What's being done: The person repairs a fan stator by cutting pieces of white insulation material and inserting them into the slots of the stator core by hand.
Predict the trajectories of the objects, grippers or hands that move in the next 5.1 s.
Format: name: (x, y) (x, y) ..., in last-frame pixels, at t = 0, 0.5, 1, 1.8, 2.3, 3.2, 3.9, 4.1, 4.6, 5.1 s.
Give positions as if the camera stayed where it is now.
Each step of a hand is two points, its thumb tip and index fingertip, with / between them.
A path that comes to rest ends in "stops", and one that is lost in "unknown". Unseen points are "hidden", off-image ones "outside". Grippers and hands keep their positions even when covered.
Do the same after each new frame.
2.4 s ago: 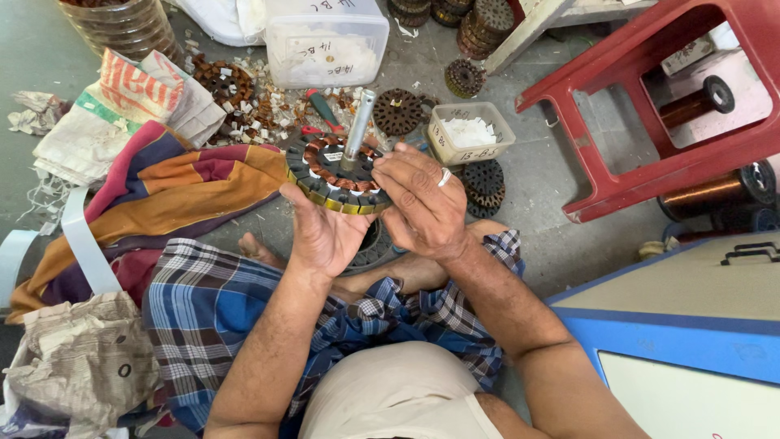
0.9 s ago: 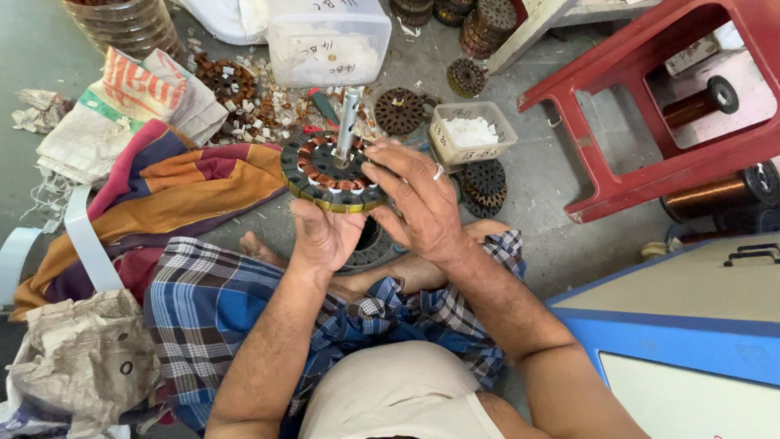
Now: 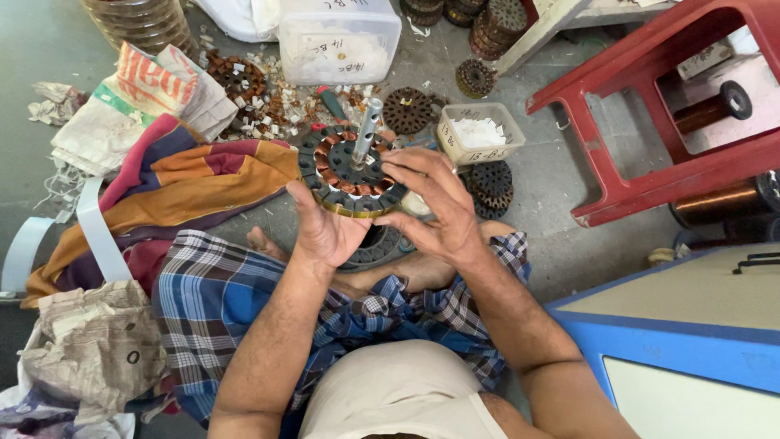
left hand: (286, 188)/(355, 139) (303, 218)/(328, 125) (346, 233)/(330, 121) (346, 234)/(329, 123) (344, 230)/(327, 122) (377, 250)/(337, 136) (343, 217)/(341, 119) (328, 206)/(345, 122) (304, 165)/(369, 146) (300, 165)/(379, 147)
right hand: (374, 226)/(386, 167) (397, 206)/(391, 186) (364, 205)/(376, 190) (364, 201)/(374, 188) (379, 199)/(382, 192) (378, 197)/(380, 182) (405, 184)/(401, 182) (412, 173)/(409, 173) (419, 138)/(421, 140) (479, 99)/(486, 97)

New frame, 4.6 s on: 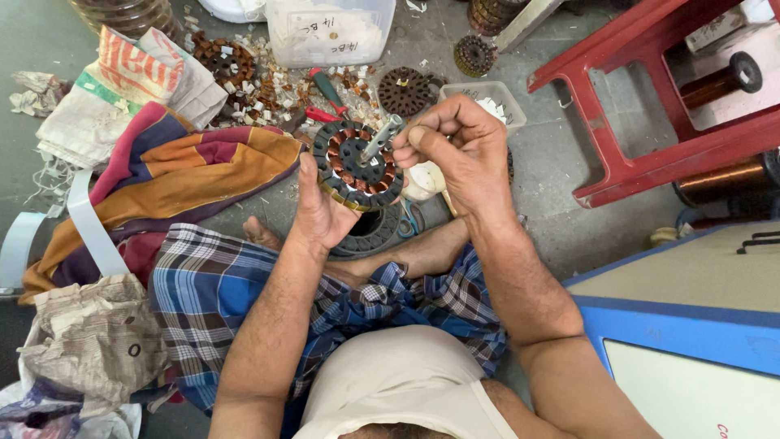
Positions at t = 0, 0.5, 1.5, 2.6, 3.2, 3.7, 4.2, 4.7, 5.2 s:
fan stator with copper windings and shaft: (358, 165) (358, 168) (365, 174) (368, 171) (369, 171) (366, 172) (365, 176) (352, 193) (340, 207)
left hand: (299, 157)/(366, 135) (294, 157)/(376, 135) (315, 164)/(367, 143) (353, 185)/(357, 129) (354, 161)/(349, 136) (364, 166)/(344, 134) (354, 164)/(338, 141) (324, 216)/(317, 206) (341, 247)/(335, 255)
right hand: (416, 125)/(418, 126) (478, 81)/(484, 79) (393, 160)/(391, 141) (393, 159)/(393, 136) (397, 176)/(399, 154) (386, 188)/(389, 170) (392, 207)/(407, 177) (386, 180)/(383, 165) (349, 178)/(341, 166)

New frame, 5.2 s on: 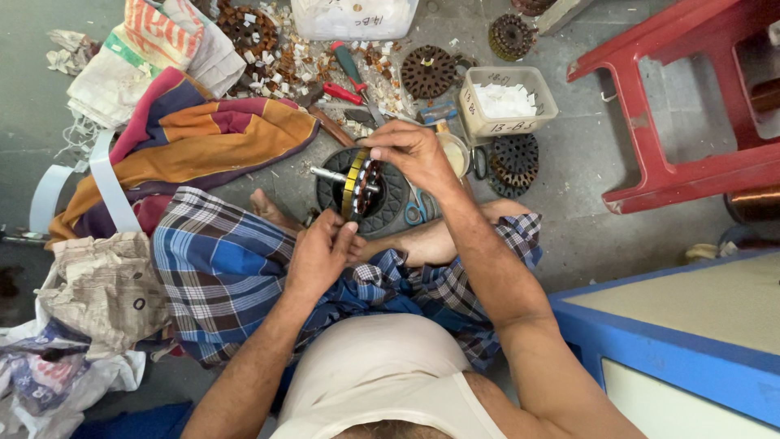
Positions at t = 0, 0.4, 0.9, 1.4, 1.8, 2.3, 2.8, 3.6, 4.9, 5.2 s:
fan stator with copper windings and shaft: (358, 184) (361, 179) (362, 177) (361, 182) (353, 176) (346, 175) (348, 176) (348, 176) (337, 173) (338, 179)
small white insulation piece: hidden hidden hidden hidden hidden hidden (382, 203) (373, 248) hidden (355, 194)
left hand: (354, 225)/(348, 232) (353, 217)/(330, 194) (362, 209)/(347, 164) (354, 239)/(362, 141) (369, 227)/(352, 145) (361, 234)/(334, 131) (366, 231)/(369, 219) (367, 245)/(365, 241) (340, 205)/(329, 186) (338, 215)/(330, 201)
right hand: (371, 154)/(364, 140) (378, 170)/(372, 158) (381, 182)/(370, 168) (467, 116)/(472, 103) (485, 119)/(487, 106) (499, 85)/(500, 76) (391, 213)/(394, 205) (374, 244)/(375, 240) (343, 183)/(343, 173) (355, 209)/(355, 181)

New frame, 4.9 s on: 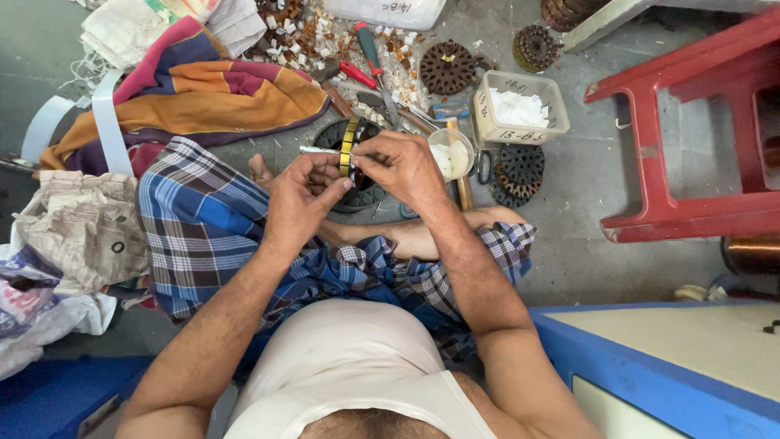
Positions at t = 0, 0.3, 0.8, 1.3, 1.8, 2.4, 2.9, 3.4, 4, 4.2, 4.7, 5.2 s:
blue-handled scissors: (417, 170) (417, 170) (417, 170) (409, 167) (409, 167) (424, 178) (397, 236) (397, 235) (403, 235) (416, 214) (403, 170) (376, 198)
small white insulation piece: hidden (367, 173) (365, 197) (361, 195) (366, 197) (370, 198) (382, 193) (383, 195) (385, 197) (384, 197) (356, 200) (368, 212)
left hand: (348, 183)/(341, 162) (347, 192)/(340, 176) (364, 206)/(366, 188) (363, 202)/(362, 185) (367, 202)/(368, 187) (372, 201)/(372, 185) (385, 197)/(385, 185) (385, 198)/(385, 188) (389, 200)/(387, 188) (383, 201)/(383, 188) (347, 206)/(346, 198) (362, 215)/(362, 207)
right hand: (355, 161)/(356, 151) (364, 188)/(368, 160) (415, 206)/(423, 199) (411, 197)/(413, 183) (417, 192)/(421, 180) (417, 209)/(431, 172) (390, 297)/(396, 228) (386, 297)/(398, 230) (383, 289)/(400, 228) (394, 254)/(421, 197) (408, 186)/(408, 167) (391, 218)/(388, 200)

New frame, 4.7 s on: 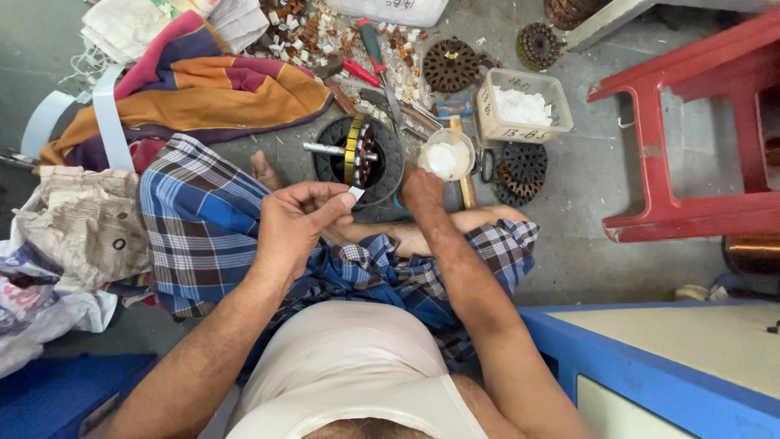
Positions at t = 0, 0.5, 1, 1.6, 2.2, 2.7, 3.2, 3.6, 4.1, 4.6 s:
fan stator with copper windings and shaft: (357, 151) (357, 151) (357, 151) (343, 149) (337, 149) (337, 147) (341, 150) stops
blue-handled scissors: (401, 165) (378, 189) stops
small white insulation piece: (356, 194) (368, 206) (364, 220) (352, 156) (344, 157) (348, 153) (346, 157) (344, 158) hidden hidden
left hand: (347, 199)/(346, 191) (361, 209)/(362, 201) (359, 219)/(356, 216) (339, 183)/(331, 161) (335, 186)/(328, 166) (336, 185)/(329, 164) (336, 175)/(334, 154) (334, 175)/(330, 154) (334, 181)/(325, 157) (338, 181)/(326, 155)
right hand: (405, 182)/(405, 162) (390, 213)/(387, 194) (374, 231)/(369, 207) (357, 163)/(358, 148) (349, 163)/(347, 150) (348, 162)/(351, 148) (355, 160)/(352, 151) (351, 160)/(349, 151) (348, 167)/(346, 156) (360, 174)/(355, 157)

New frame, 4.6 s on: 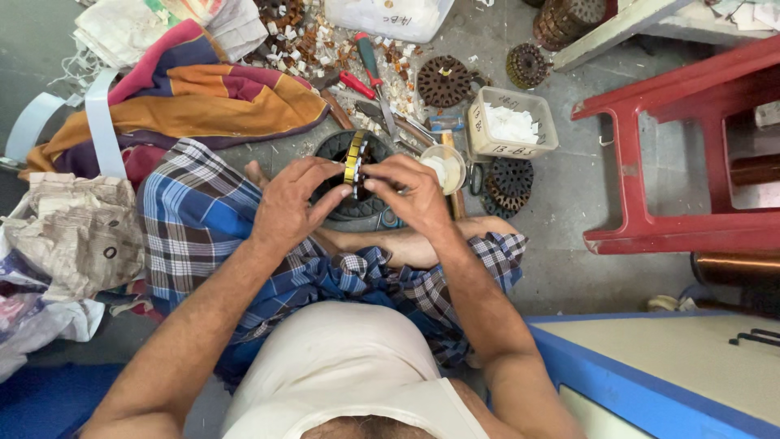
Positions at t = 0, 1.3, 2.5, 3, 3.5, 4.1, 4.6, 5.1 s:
blue-handled scissors: (389, 213) (389, 213) (402, 180) (403, 183) (411, 180) (395, 230) stops
small white insulation piece: hidden hidden (366, 215) (365, 202) (372, 196) (391, 195) stops
left hand: (349, 192)/(339, 167) (368, 214)/(371, 138) (365, 223)/(368, 208) (366, 210)/(362, 188) (372, 201)/(372, 186) (390, 199)/(389, 190) stops
right hand: (369, 186)/(366, 169) (514, 107)/(519, 100) (403, 203)/(404, 193) (398, 197)/(401, 187) (404, 207)/(418, 178) (387, 292)/(396, 228) stops

